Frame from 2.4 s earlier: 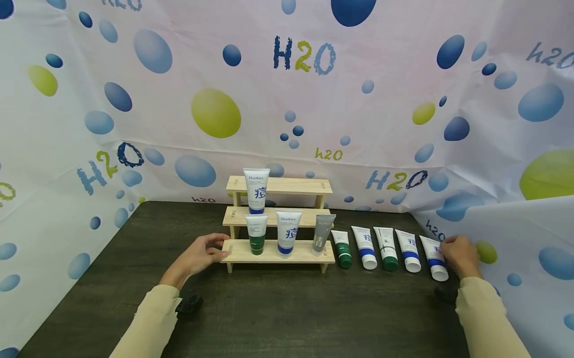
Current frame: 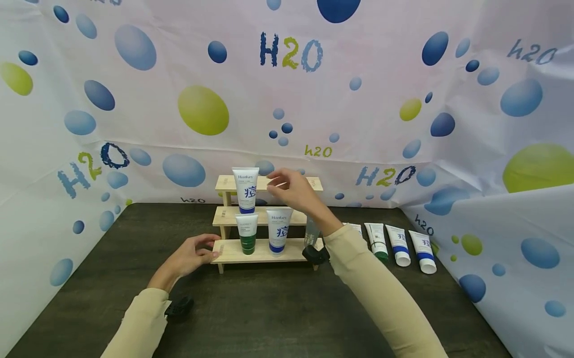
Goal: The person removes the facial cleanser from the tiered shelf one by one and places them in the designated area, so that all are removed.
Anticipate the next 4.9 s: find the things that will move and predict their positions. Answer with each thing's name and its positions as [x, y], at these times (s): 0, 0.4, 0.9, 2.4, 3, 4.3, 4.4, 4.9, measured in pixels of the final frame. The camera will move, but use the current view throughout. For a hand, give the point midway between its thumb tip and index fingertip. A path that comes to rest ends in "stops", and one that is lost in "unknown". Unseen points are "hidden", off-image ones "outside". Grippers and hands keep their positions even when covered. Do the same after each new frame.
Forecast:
white and blue cleanser tube: [246, 190] [246, 190] [246, 190] [249, 186] [262, 173] [313, 173] [315, 175] [332, 184]
right hand: [267, 183] [254, 184] [247, 188] [249, 184] [262, 168] [313, 169] [315, 171] [333, 179]

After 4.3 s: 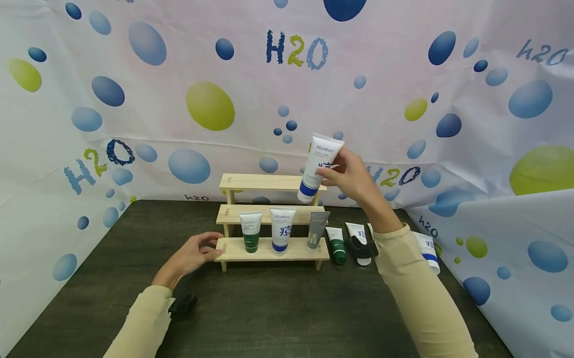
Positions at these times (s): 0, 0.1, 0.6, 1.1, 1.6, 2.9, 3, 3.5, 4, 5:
white and blue cleanser tube: [317, 168] [319, 170] [336, 179] [351, 188] [366, 197] [412, 246] [415, 249] [422, 268] [427, 288] [426, 301]
right hand: [318, 163] [321, 165] [337, 173] [352, 180] [367, 191] [411, 239] [414, 241] [422, 257] [426, 275] [424, 289]

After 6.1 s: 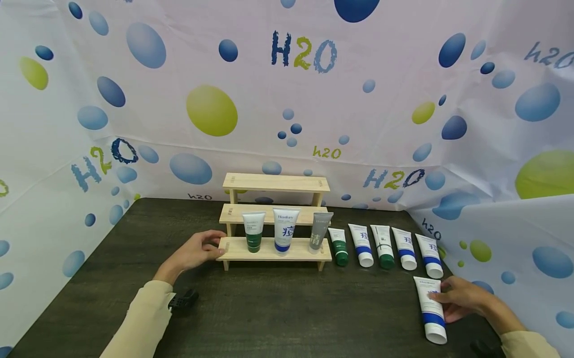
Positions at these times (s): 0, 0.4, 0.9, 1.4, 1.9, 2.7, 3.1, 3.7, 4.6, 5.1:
gray cleanser tube: [319, 231] [319, 231] [319, 231] [319, 231] [319, 231] [319, 231] [319, 231] [319, 230] [331, 231] [350, 235]
right hand: [434, 296] [433, 300] [434, 281] [400, 254] [372, 246] [340, 238] [325, 233] [319, 231] [333, 230] [352, 233]

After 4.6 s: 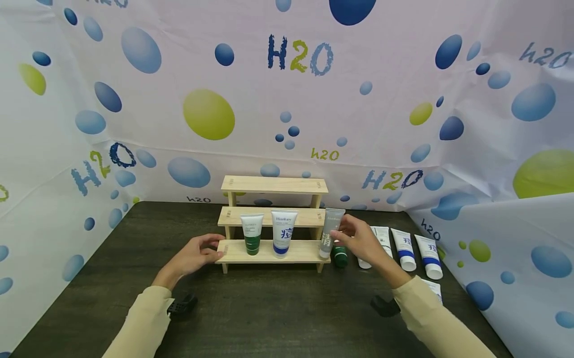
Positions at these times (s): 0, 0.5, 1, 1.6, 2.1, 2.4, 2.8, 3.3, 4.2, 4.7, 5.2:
gray cleanser tube: [330, 233] [349, 236] [368, 248] [385, 264] [398, 281] [399, 291] [402, 294] stops
right hand: [331, 232] [350, 234] [370, 246] [386, 260] [398, 274] [400, 283] [403, 284] [402, 287] [408, 281] [391, 257] [356, 249]

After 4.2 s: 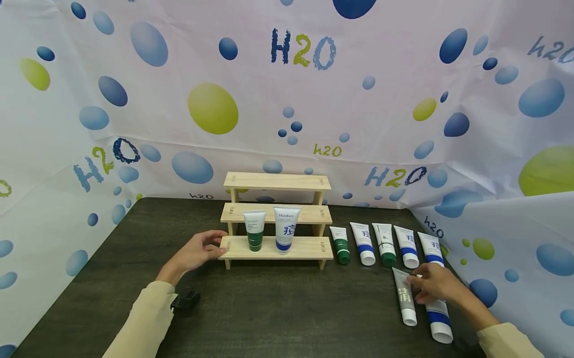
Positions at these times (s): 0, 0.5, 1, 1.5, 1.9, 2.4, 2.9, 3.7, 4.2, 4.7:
right hand: [410, 278] [393, 254] [359, 246] [325, 239] [304, 235] [295, 233] [288, 233] [288, 231] [292, 233] [295, 233]

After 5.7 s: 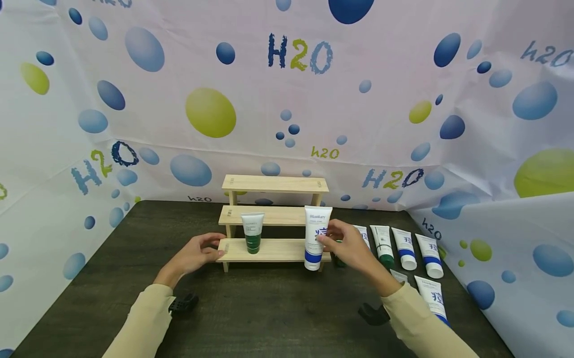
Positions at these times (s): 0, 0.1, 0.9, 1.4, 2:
white and blue cleanser tube: [316, 238] [318, 238] [340, 248] [354, 258] [365, 270]
right hand: [318, 235] [320, 235] [342, 244] [358, 250] [370, 262]

